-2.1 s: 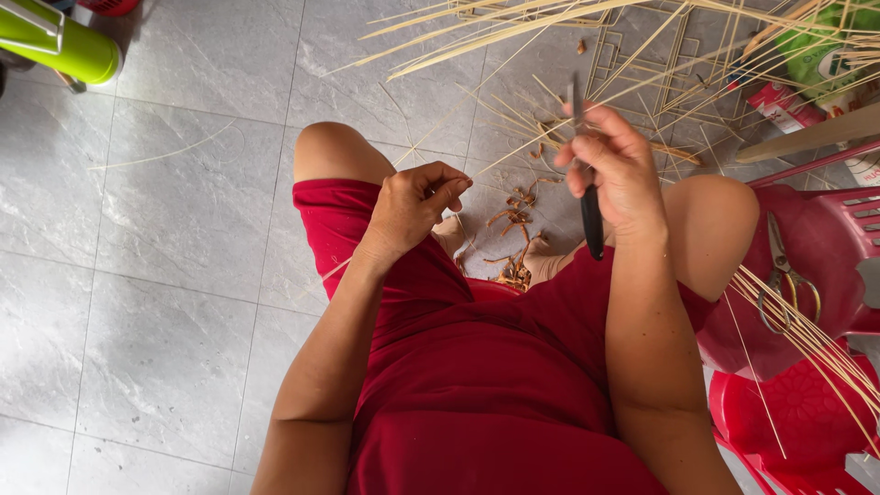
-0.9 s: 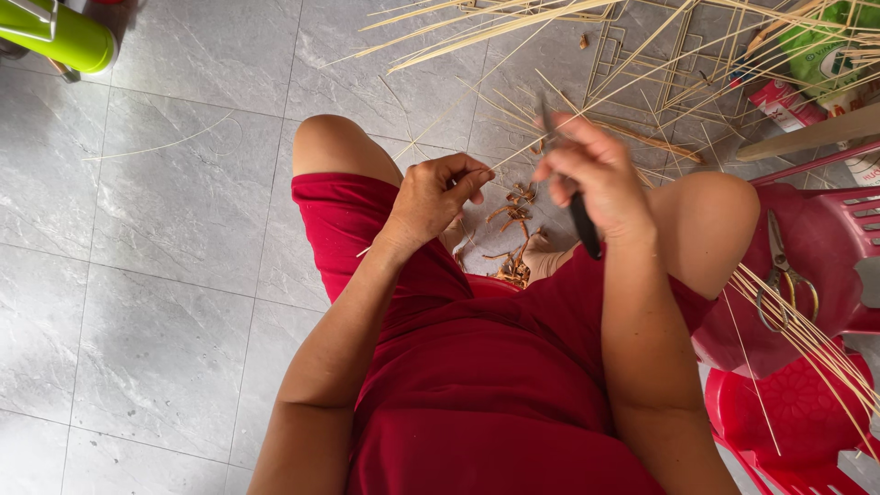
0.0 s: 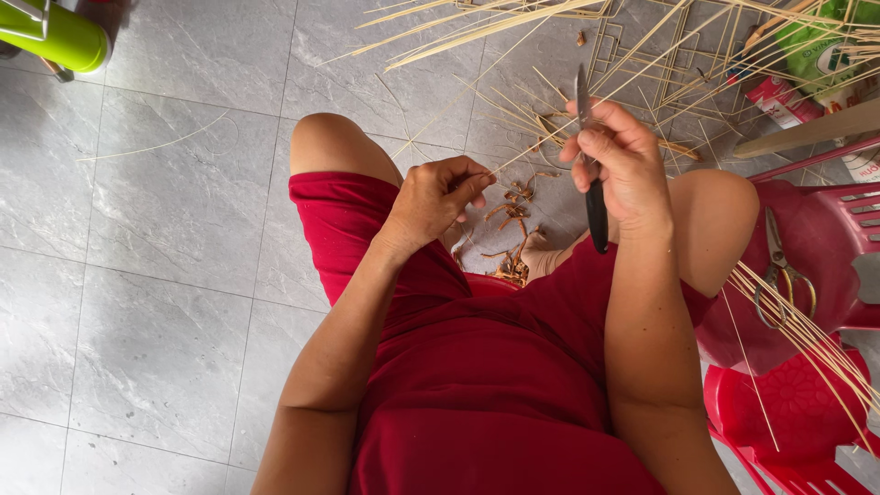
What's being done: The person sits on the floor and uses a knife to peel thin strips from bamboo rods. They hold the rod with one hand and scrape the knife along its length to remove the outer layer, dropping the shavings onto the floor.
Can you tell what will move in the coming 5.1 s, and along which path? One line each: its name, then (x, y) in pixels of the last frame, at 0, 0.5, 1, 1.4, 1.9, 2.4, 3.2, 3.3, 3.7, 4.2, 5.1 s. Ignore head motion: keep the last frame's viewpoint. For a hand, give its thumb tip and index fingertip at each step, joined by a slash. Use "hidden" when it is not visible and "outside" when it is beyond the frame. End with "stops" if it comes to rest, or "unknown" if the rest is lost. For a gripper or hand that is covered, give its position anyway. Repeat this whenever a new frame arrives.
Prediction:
black-handled knife: (588, 159) (580, 161) (564, 171) (536, 182) (578, 155) (608, 133) (575, 148) (571, 146) (559, 141) (549, 143) (565, 110)
thin bamboo strip: (536, 143) (533, 141) (526, 143) (515, 141) (526, 124) (559, 107) (486, 121) (488, 119) (517, 172) (518, 160) (524, 132)
left hand: (489, 177)/(495, 177) (482, 176)/(487, 180) (476, 178)/(479, 177) (472, 183)/(474, 184) (458, 192)/(461, 191) (320, 207)/(328, 198) (501, 123)/(508, 124) (497, 122)/(503, 122) (545, 181)/(544, 176) (537, 179)/(533, 174) (521, 156)/(526, 146)
right hand: (579, 134)/(571, 106) (572, 130)/(564, 107) (547, 149)/(536, 125) (519, 161)/(511, 136) (574, 122)/(577, 82) (617, 100)/(606, 76) (565, 125)/(564, 96) (566, 122)/(559, 105) (564, 109)/(558, 106) (584, 71)/(583, 71) (587, 74)/(573, 79)

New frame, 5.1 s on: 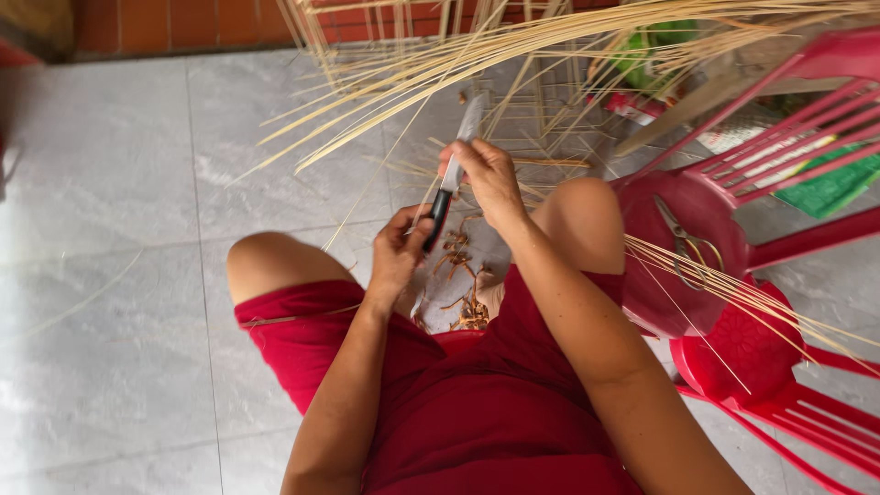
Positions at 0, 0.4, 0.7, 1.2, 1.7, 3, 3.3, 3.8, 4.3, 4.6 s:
black-handled knife: (451, 176) (519, 183) outside outside (766, 338) (506, 178) (514, 170) (577, 159) (531, 209) (491, 245)
thin bamboo strip: (424, 203) (457, 185) (681, 205) (735, 246) (736, 272) hidden hidden hidden hidden hidden
thin bamboo strip: (417, 114) (417, 114) (417, 114) hidden hidden (456, 110) (471, 95) (395, 171) (257, 211) (256, 231)
left hand: (428, 223)/(430, 213) (398, 246)/(409, 234) (378, 223)/(388, 215) (498, 166)/(509, 140) (490, 191)/(500, 179) (426, 144)/(423, 144) (436, 156)/(436, 148) (387, 189)/(392, 180) (188, 241)/(193, 201) (168, 304)/(166, 264)
right hand: (457, 145)/(448, 150) (509, 134)/(494, 142) (868, 219)/(842, 222) outside (809, 314)/(793, 313) (480, 142)/(468, 150) (491, 141)/(477, 137) (587, 106)/(567, 111) (538, 158)/(484, 186) (471, 219)/(445, 215)

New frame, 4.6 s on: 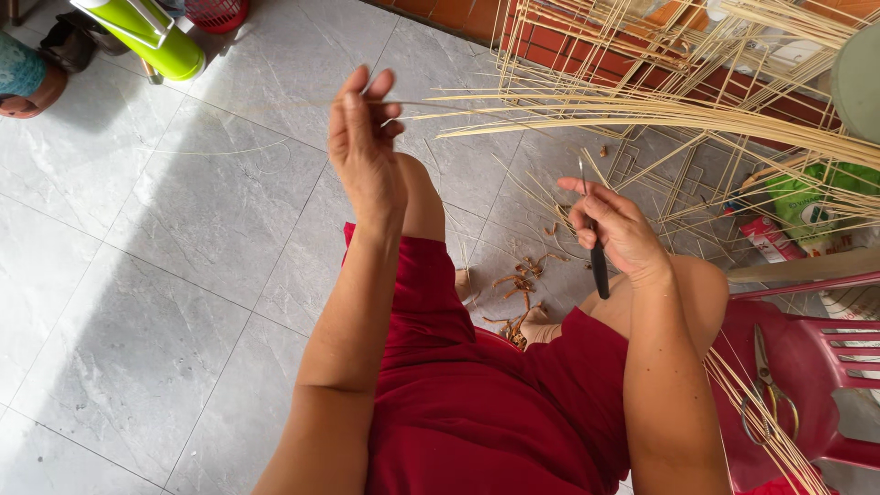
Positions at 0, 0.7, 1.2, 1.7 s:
black-handled knife: (591, 228) (585, 241) (611, 197) (595, 189)
thin bamboo strip: (419, 104) (405, 181) (480, 184) (456, 214)
left hand: (350, 99)/(365, 72) (425, 172)/(447, 158) (532, 207)/(540, 196) (526, 200)/(527, 192)
right hand: (589, 193)/(564, 185) (580, 217)/(561, 183) (608, 168)/(599, 164) (592, 168)/(583, 163)

